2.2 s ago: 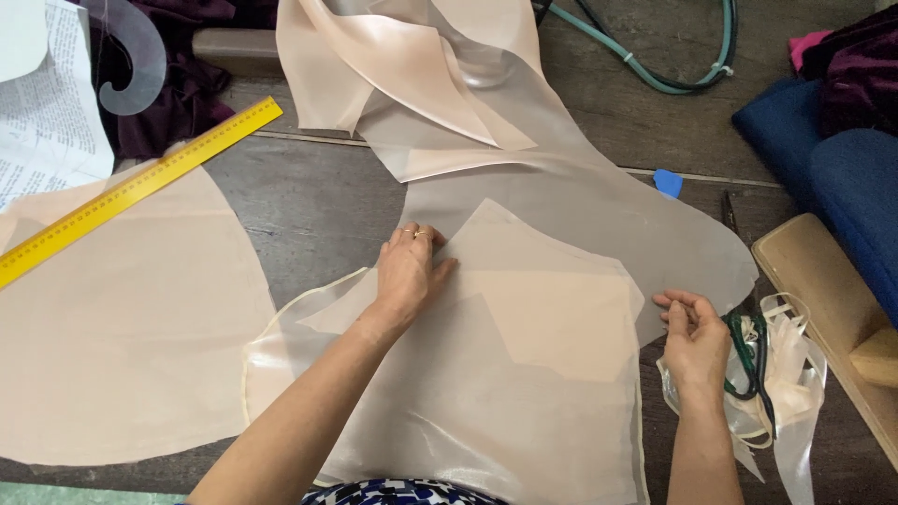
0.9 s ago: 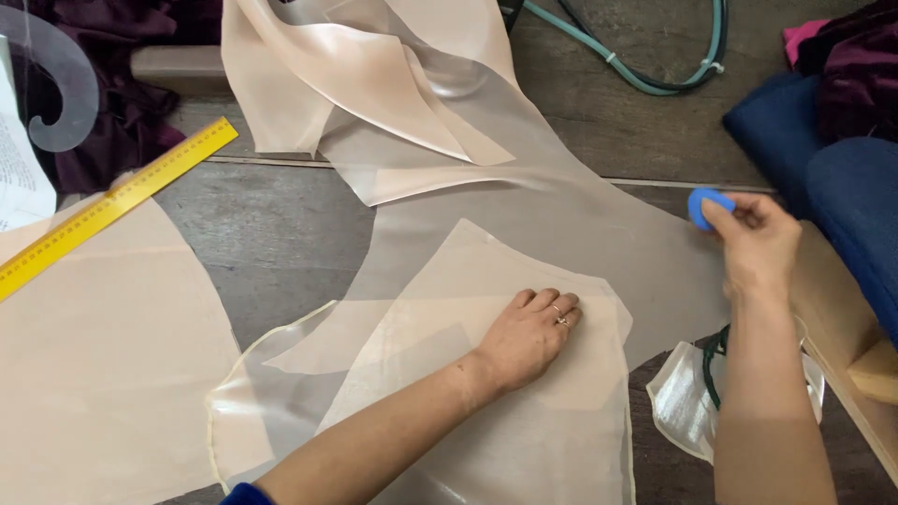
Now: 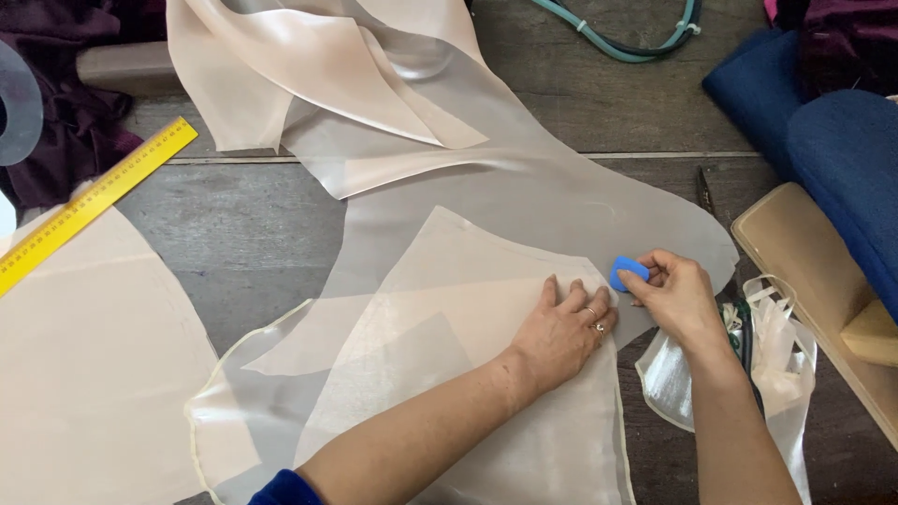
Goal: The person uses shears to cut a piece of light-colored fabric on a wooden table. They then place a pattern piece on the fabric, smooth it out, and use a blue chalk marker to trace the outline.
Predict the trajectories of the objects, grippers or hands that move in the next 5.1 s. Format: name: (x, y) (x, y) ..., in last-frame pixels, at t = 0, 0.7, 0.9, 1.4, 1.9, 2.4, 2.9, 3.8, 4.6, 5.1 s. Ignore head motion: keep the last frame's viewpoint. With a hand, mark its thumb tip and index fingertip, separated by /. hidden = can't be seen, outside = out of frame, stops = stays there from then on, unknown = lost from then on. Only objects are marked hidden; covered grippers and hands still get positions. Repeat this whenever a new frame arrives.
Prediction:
blue tailor's chalk: (629, 274) (639, 169) (640, 168) (640, 170) (640, 170) (640, 170) (640, 170) (642, 166) (623, 291) (629, 330)
peach fabric pattern piece: (463, 351) (463, 351) (472, 353) (462, 371) (471, 430) (467, 437) (466, 439) (478, 442) stops
left hand: (595, 346)/(612, 312) (523, 268)/(532, 254) (454, 237)/(446, 205) (444, 272)/(454, 273) (386, 471)/(386, 468) (369, 469)/(363, 464) (379, 450)/(362, 441) (496, 288)/(519, 279) (582, 278)/(604, 270) (586, 278)/(605, 270)
right hand: (622, 279)/(629, 273) (646, 167)/(657, 167) (657, 163)/(666, 161) (672, 238)/(668, 238) (650, 304)/(644, 304) (642, 304)/(635, 303) (643, 305)/(634, 305) (633, 163)/(663, 157) (624, 288)/(636, 285) (632, 328)/(640, 320)

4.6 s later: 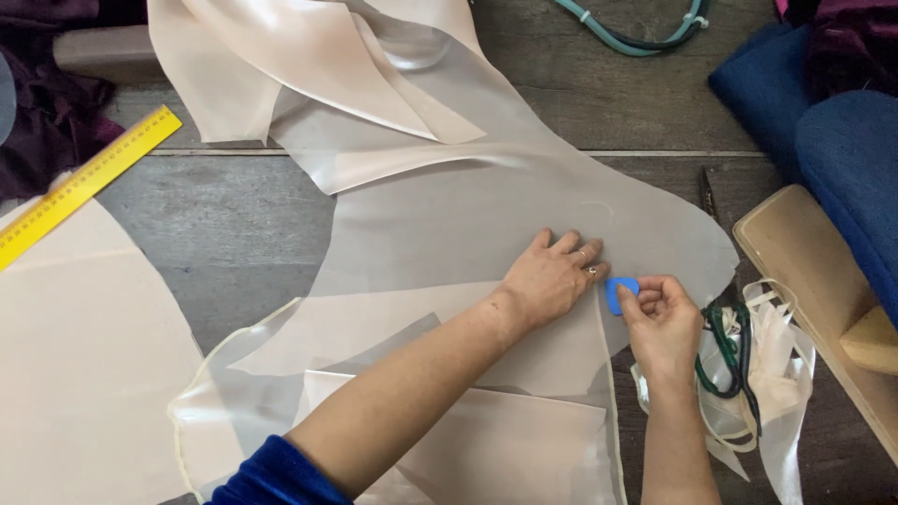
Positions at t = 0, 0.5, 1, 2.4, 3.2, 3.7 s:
blue tailor's chalk: (622, 293) (627, 333) (652, 181) (644, 142) stops
peach fabric pattern piece: (470, 443) (470, 443) (467, 438) (451, 467) (37, 379) outside
hemmed sheer fabric piece: (393, 372) (393, 372) (393, 372) (384, 450) (132, 385) outside
left hand: (580, 278)/(603, 270) (584, 278)/(603, 270) (441, 386)/(465, 368) (333, 442)/(322, 408) outside (344, 260)/(335, 221)
right hand: (622, 288)/(635, 286) (629, 329)/(638, 322) (659, 173)/(672, 177) (618, 348)/(618, 343) (612, 350)/(610, 341) (621, 321)/(621, 315)

